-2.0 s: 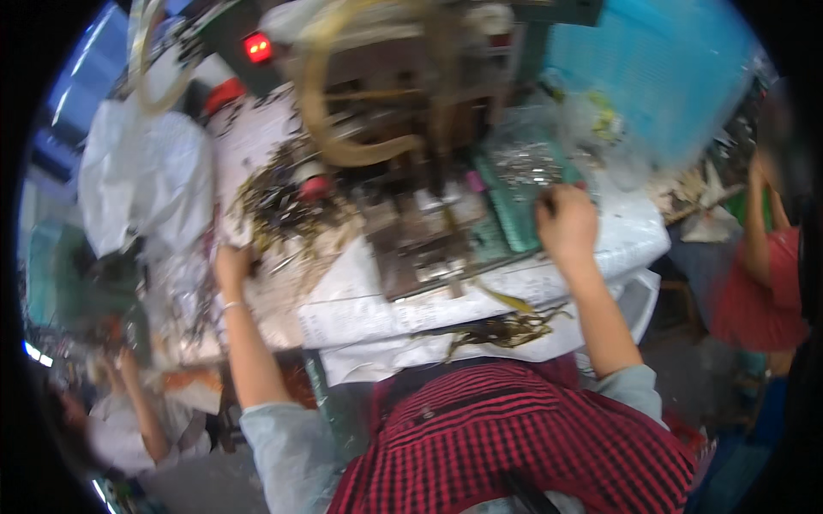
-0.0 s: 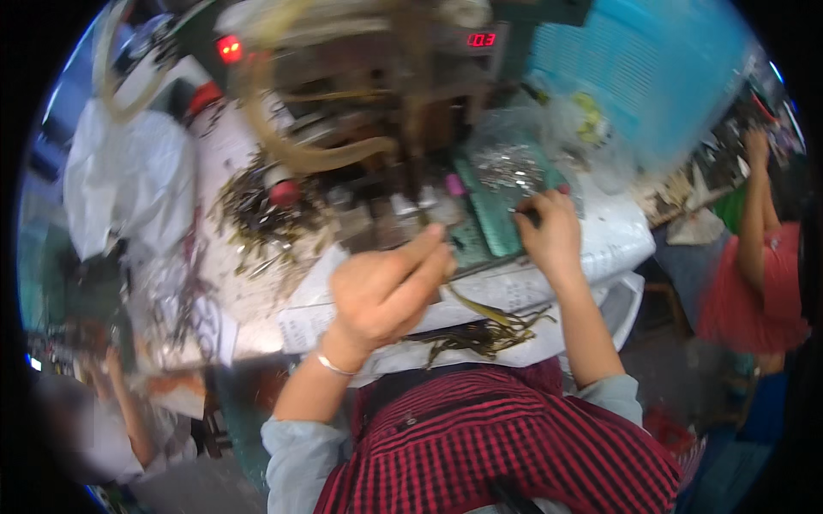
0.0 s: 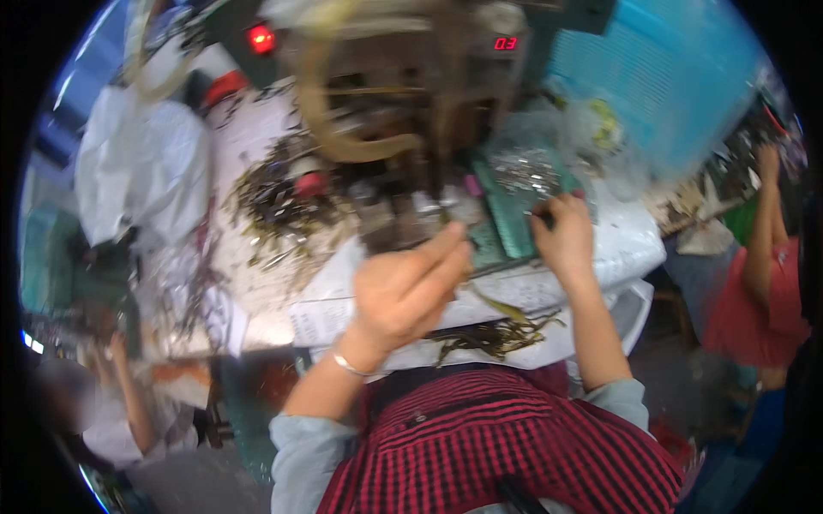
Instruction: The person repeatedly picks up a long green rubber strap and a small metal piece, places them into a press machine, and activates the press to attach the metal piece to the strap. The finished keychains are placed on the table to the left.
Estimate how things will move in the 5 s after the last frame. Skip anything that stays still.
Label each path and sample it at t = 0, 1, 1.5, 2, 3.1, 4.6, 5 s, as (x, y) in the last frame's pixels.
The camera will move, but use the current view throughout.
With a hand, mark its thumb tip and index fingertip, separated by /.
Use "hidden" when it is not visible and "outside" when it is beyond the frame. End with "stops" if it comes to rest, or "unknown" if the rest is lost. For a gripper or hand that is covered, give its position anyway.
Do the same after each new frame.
olive green strap: hidden hidden (318, 227) (470, 296) (462, 285) hidden hidden
olive green strap: hidden hidden hidden hidden hidden (479, 296) (465, 281)
left hand: (459, 266)/(465, 252) (290, 218)/(289, 203) (302, 241)/(306, 225) (469, 267)/(469, 257) (298, 250)/(298, 240) (464, 260)/(460, 260) (410, 301)/(422, 297)
right hand: (539, 219)/(542, 213) (535, 215)/(533, 204) (440, 189)/(458, 144) (563, 177)/(574, 145) (583, 228)/(586, 217) (557, 203)/(552, 189) (533, 211)/(536, 206)

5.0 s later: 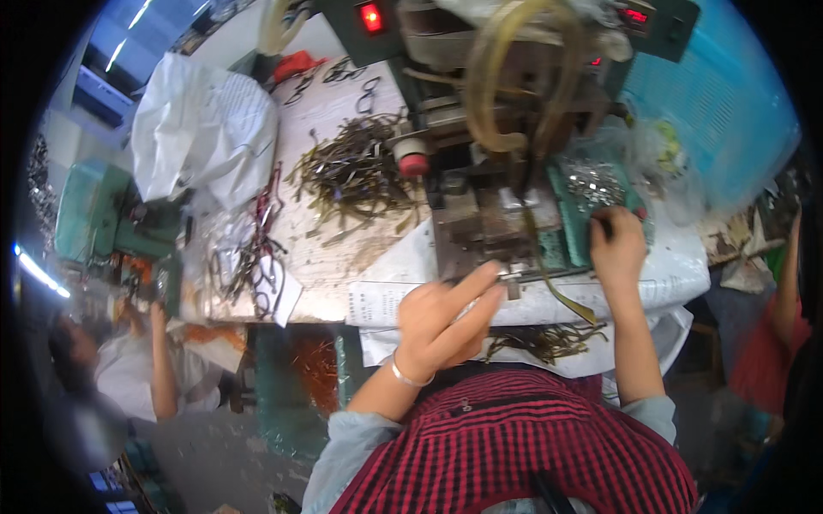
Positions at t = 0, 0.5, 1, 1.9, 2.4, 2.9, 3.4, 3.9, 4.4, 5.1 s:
olive green strap: hidden hidden (342, 204) (334, 139) (482, 232) (562, 291) (547, 279) (547, 279) (547, 279) hidden
olive green strap: hidden hidden hidden hidden hidden hidden hidden hidden (351, 184) (539, 306)
left hand: (481, 292)/(495, 290) (342, 235)/(342, 227) (345, 211)/(343, 211) (397, 147)/(399, 139) (470, 234)/(469, 226) (540, 245)/(549, 242) (344, 254)/(349, 248) (349, 248)/(344, 222) (365, 194)/(368, 178) (523, 259)/(526, 251)
right hand: (598, 222)/(601, 217) (602, 208)/(601, 199) (568, 198)/(581, 180) (519, 189)/(553, 158) (531, 217)/(551, 162) (622, 206)/(623, 197) (615, 226)/(615, 224) (624, 204)/(624, 196) (558, 182)/(557, 170) (565, 206)/(563, 166)

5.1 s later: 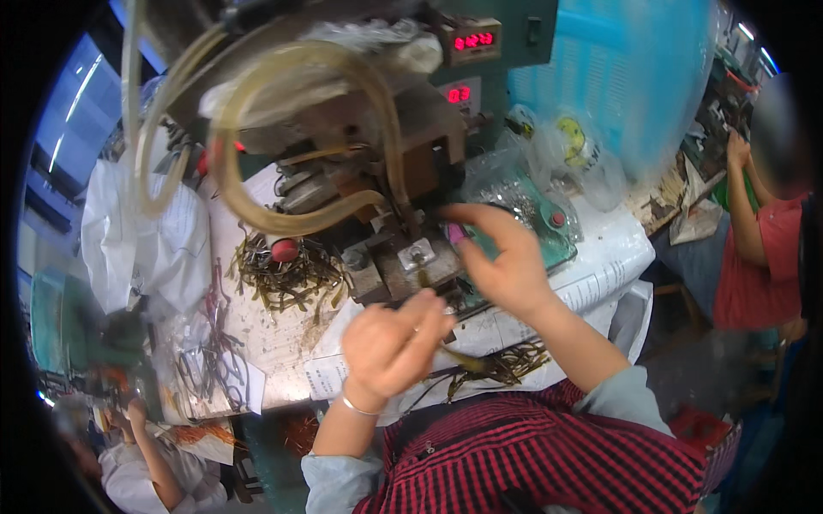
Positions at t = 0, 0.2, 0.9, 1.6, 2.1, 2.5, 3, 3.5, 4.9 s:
olive green strap: (450, 351) (468, 333) (456, 320) (456, 320) (456, 320) (456, 320) hidden hidden hidden
olive green strap: hidden hidden hidden (293, 304) (275, 273) (225, 262) (466, 331) (477, 327) (457, 320)
left hand: (437, 307)/(434, 302) (461, 304)/(460, 298) (401, 350)/(397, 328) (291, 304)/(285, 311) (282, 275)/(287, 272) (274, 252)/(273, 246) (445, 301)/(452, 299) (446, 303)/(452, 295) (246, 291)/(245, 290)
right hand: (472, 244)/(461, 207) (517, 252)/(510, 228) (526, 242)/(530, 236) (526, 243)/(529, 233) (470, 220)/(465, 211) (420, 249)/(430, 200) (506, 238)/(491, 224) (518, 251)/(524, 244) (445, 234)/(446, 210)

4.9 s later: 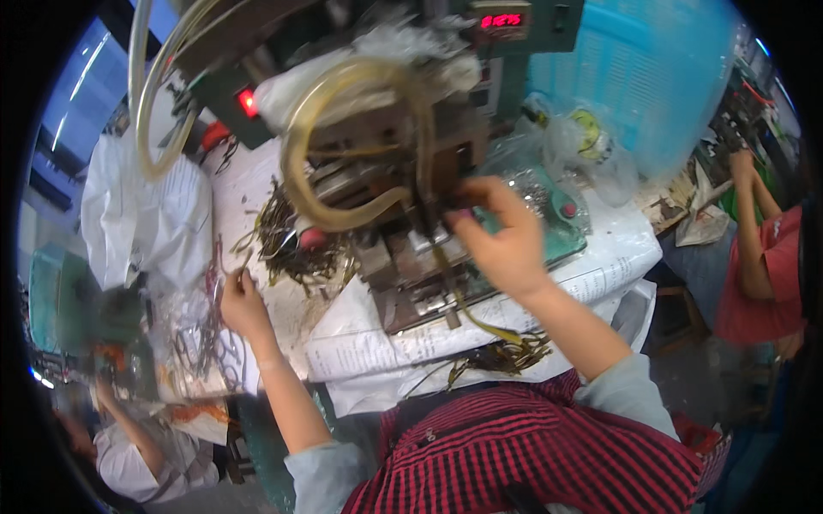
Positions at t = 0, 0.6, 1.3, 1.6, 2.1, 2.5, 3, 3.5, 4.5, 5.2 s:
olive green strap: (246, 261) (428, 350) (478, 322) (464, 304) (464, 304) (464, 304) (464, 304) hidden hidden hidden
olive green strap: hidden hidden hidden hidden hidden (282, 252) (218, 246) (464, 318) (467, 302) (467, 302)
left hand: (245, 272)/(245, 271) (427, 303)/(413, 296) (473, 299)/(467, 290) (348, 352)/(338, 347) (289, 277)/(290, 264) (291, 262)/(290, 258) (281, 242)/(278, 249) (457, 288)/(459, 288) (287, 275)/(288, 272) (304, 266)/(308, 268)
right hand: (454, 217)/(456, 193) (477, 232)/(465, 201) (521, 239)/(524, 230) (541, 231)/(545, 226) (564, 240)/(565, 230) (456, 209)/(455, 193) (427, 247)/(437, 181) (553, 200)/(548, 185) (504, 219)/(503, 209) (444, 223)/(455, 186)

